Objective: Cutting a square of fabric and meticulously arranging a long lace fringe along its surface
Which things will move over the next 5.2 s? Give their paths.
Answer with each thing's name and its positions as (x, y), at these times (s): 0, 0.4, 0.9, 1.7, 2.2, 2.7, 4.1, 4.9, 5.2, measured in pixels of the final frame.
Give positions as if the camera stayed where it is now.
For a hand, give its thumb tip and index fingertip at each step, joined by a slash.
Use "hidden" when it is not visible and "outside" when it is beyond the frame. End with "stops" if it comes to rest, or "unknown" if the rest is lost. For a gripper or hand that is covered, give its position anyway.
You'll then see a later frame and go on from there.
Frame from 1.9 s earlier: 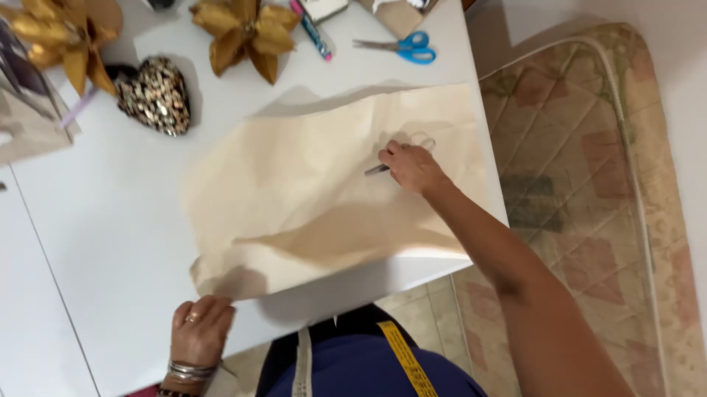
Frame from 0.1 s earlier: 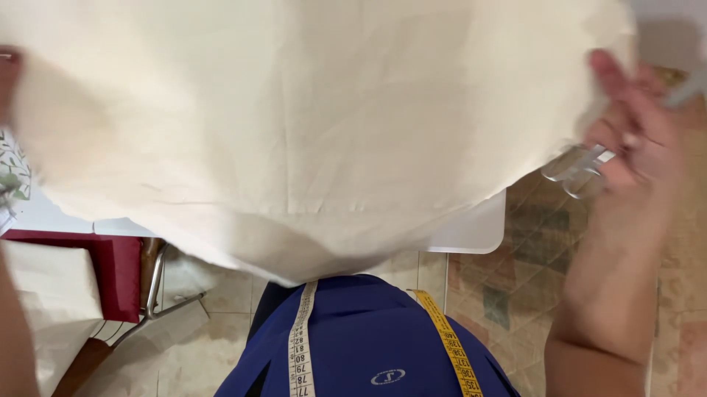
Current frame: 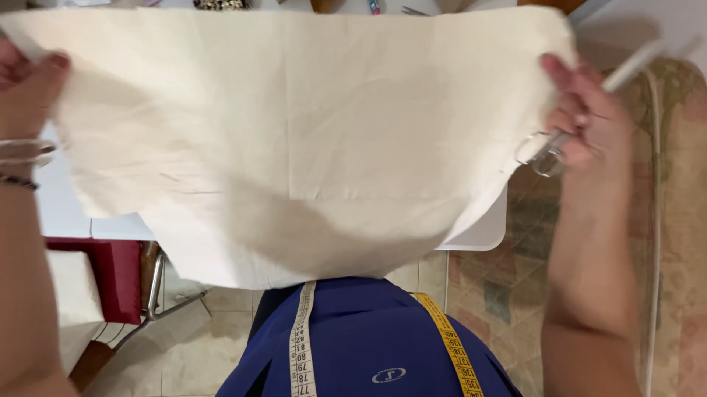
cream rectangular fabric panel: (309, 165) (328, 169) (325, 161) (313, 146) (323, 134) (307, 151) (269, 179) (307, 175) (300, 166)
cream fabric strip: (304, 105) (324, 96) (328, 93) (329, 89) (336, 93) (323, 89) (278, 116) (305, 108) (299, 106)
silver metal scissors: (580, 121) (480, 109) (402, 146) (364, 152) (292, 130) (392, 156) (431, 181) (439, 158) (247, 150)
left hand: (64, 55)/(40, 64) (181, 95)/(168, 70) (211, 126)/(217, 121) (211, 136)/(216, 124) (244, 150)/(249, 145) (193, 141)/(190, 129) (403, 180)/(399, 176) (213, 174)/(211, 173) (215, 146)/(214, 144)
right hand: (563, 72)/(583, 73) (456, 98)/(467, 75) (381, 152)/(375, 137) (346, 157)/(350, 146) (278, 140)/(279, 131) (381, 161)/(388, 146) (409, 175)/(412, 176) (428, 149)/(440, 141) (236, 163)/(240, 154)

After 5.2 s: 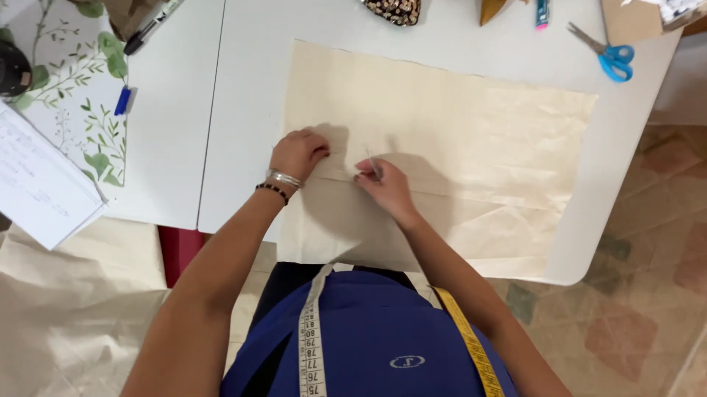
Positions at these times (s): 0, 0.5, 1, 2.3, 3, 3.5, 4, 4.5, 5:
cream rectangular fabric panel: (431, 198) (422, 193) (422, 192) (426, 184) (418, 187) (432, 175) (427, 168) (437, 163) (436, 148)
cream fabric strip: (436, 130) (428, 123) (435, 132) (437, 132) (428, 129) (440, 87) (157, 90) (309, 81) (309, 81)
silver metal scissors: (377, 171) (361, 167) (364, 171) (443, 108) (484, 36) stops
sequined heart pincushion: (393, 9) (393, 9) (393, 9) outside outside stops
left hand: (328, 152)/(325, 148) (334, 157)/(328, 155) (320, 82)/(312, 82) outside/(356, 1) (330, 179)/(339, 175) (286, 81)/(296, 77) (131, 118)/(121, 103) (350, 206)/(374, 155) (317, 229)/(329, 207)
right hand: (357, 179)/(360, 168) (344, 176)/(352, 169) (347, 178)/(358, 172) (431, 106)/(424, 89) (396, 199)/(383, 167) (589, 119)/(592, 107) (405, 172)/(414, 128) (394, 186)/(384, 180) (566, 210)/(549, 191)

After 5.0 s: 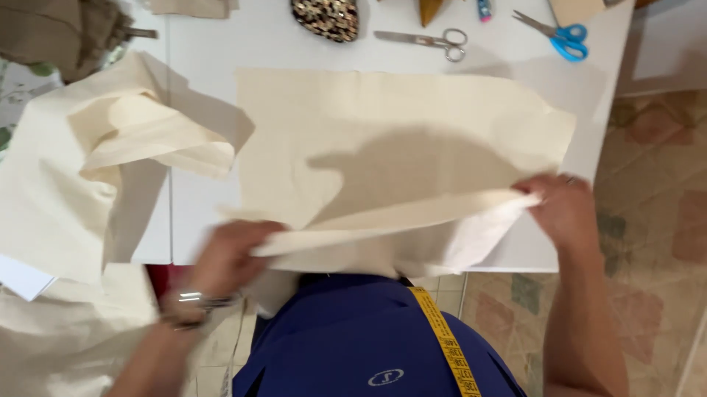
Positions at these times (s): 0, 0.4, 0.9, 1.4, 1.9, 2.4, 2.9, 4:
cream rectangular fabric panel: (398, 154) (351, 148) (396, 170) (404, 159) (388, 151) (380, 111) (397, 98) (420, 197)
cream fabric strip: (376, 232) (302, 201) (278, 170) (264, 188) (248, 195) (354, 173) (415, 137) outside
sequined heart pincushion: (326, 17) (326, 17) (326, 17) (326, 17) (326, 17) outside outside (322, 8)
left hand: (277, 253)/(285, 230) (177, 227)/(188, 198) (247, 161)/(229, 134) (378, 171)/(372, 157) (362, 183)/(364, 179) (314, 2)/(312, 9) (332, 30)/(310, 3) (291, 385)/(308, 352)
right hand: (537, 203)/(517, 186) (466, 156)/(473, 147) (390, 132)/(399, 120) (378, 197)/(382, 176) (387, 187)/(388, 179) (486, 174)/(484, 176) (483, 168)/(473, 163) (587, 208)/(583, 200)

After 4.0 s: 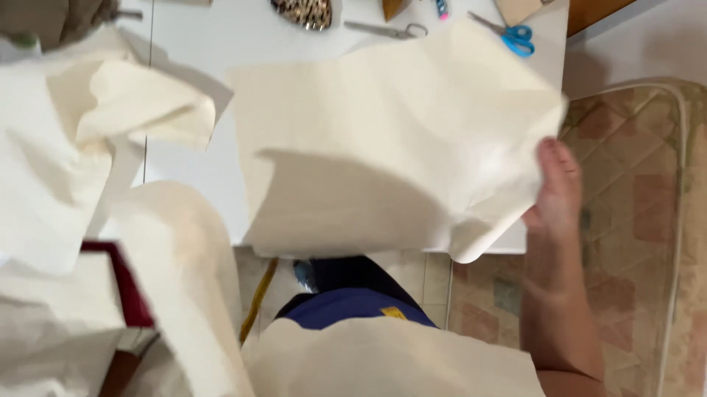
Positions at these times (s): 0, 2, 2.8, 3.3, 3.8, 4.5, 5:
cream rectangular fabric panel: (392, 149) (418, 146) (378, 152) (354, 151) (362, 151) stops
cream fabric strip: (243, 336) outside stops
left hand: (256, 291)/(276, 268) (283, 178)/(257, 156) (238, 155)/(217, 152) (229, 160)/(205, 145) (330, 221)/(325, 198) (457, 178)/(457, 151) (526, 135)/(510, 112)
right hand: (543, 144)/(540, 140) (539, 189)/(549, 191) (501, 218)/(506, 216) (517, 204)/(523, 193) (509, 247)/(512, 229) (643, 85)/(639, 77) outside

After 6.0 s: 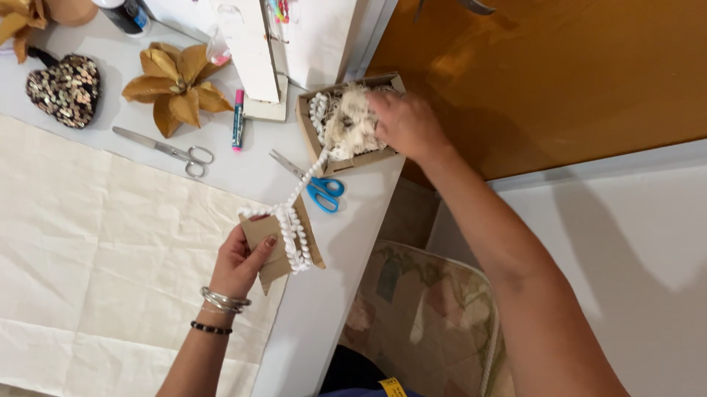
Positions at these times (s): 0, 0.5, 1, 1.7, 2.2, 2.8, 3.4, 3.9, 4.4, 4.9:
card of white pom-pom trim: (282, 240) (294, 211) (319, 115) (325, 144) (330, 132) stops
blue card wound with cream fringe: (356, 119) (433, 36) (415, 41) (408, 69) (276, 216) (267, 309) outside outside outside outside
left hand: (274, 239)/(264, 215) (286, 211)/(284, 190) (330, 111)/(300, 75) (306, 123)/(301, 110) (286, 243)/(286, 219) (255, 336)/(271, 319) outside outside outside outside
right hand: (380, 124)/(368, 102) (449, 58)/(455, 51) (460, 10)/(494, 66) (441, 81)/(449, 42) (345, 233)/(325, 232) (349, 128)/(340, 136) (376, 132)/(353, 107) (282, 376)/(283, 346) outside outside

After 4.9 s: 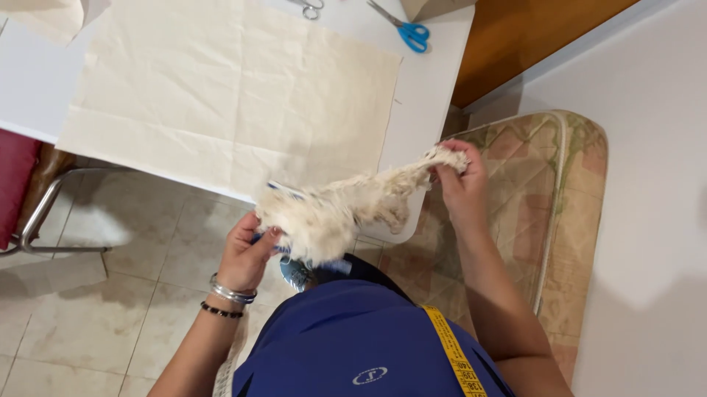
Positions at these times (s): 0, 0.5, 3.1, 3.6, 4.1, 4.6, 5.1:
blue card wound with cream fringe: (307, 226) (271, 157) outside outside stops
long cream lace fringe: (392, 187) (465, 36) hidden hidden outside (290, 14) (320, 99)
left hand: (280, 233)/(277, 215) (249, 170)/(232, 146) outside (316, 83)/(325, 29) (160, 52)/(202, 82) (143, 77)/(192, 113) (144, 87)/(147, 87)
right hand: (441, 158)/(449, 144) (538, 16)/(525, 6) unknown

